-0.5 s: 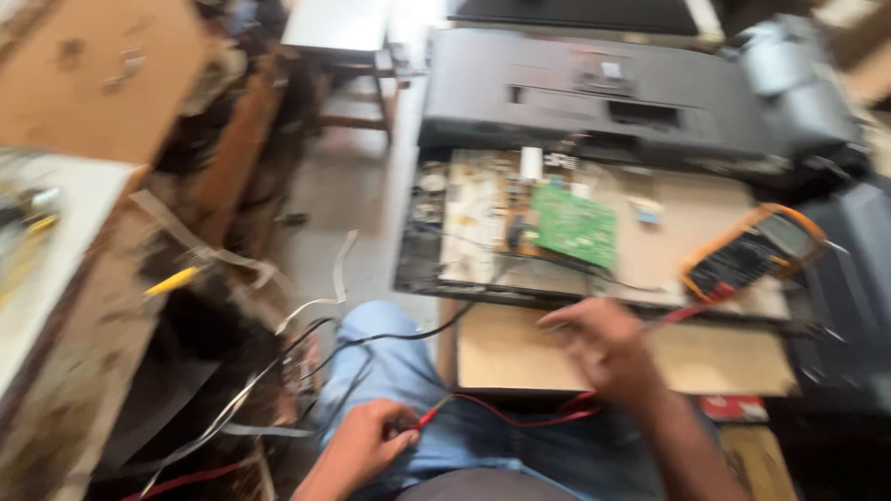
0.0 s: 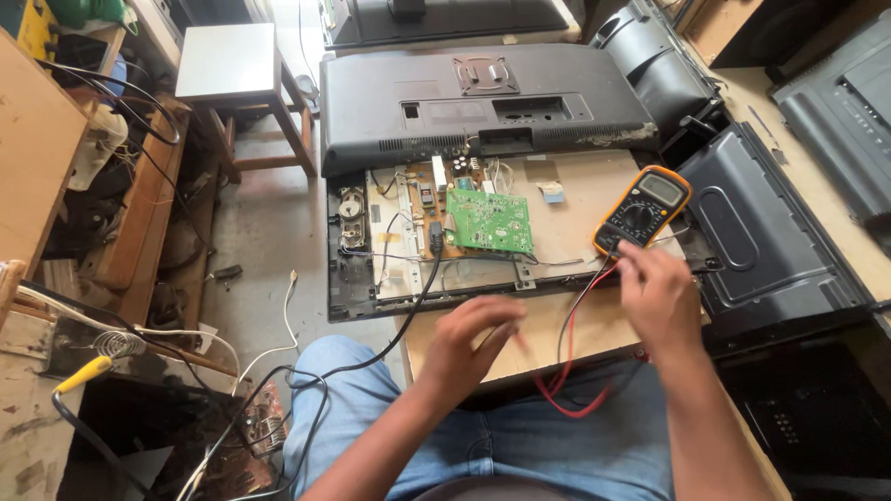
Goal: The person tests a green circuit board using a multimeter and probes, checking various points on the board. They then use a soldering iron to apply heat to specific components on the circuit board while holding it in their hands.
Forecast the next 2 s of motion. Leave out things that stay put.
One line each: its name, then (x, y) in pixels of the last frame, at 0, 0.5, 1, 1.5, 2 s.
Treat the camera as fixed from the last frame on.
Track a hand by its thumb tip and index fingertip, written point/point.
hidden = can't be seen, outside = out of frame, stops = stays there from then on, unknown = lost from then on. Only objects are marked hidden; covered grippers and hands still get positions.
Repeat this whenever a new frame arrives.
red multimeter probe: (521, 341) (547, 336) (548, 337) (542, 325) (542, 325)
left hand: (510, 336)/(514, 317) (524, 334)/(532, 318) (526, 326)/(529, 309) (507, 288)/(487, 233) (499, 286)/(480, 235)
right hand: (614, 270)/(613, 253) (576, 310)/(575, 287) (597, 324)/(597, 301) (513, 255)/(521, 213) (511, 251)/(514, 217)

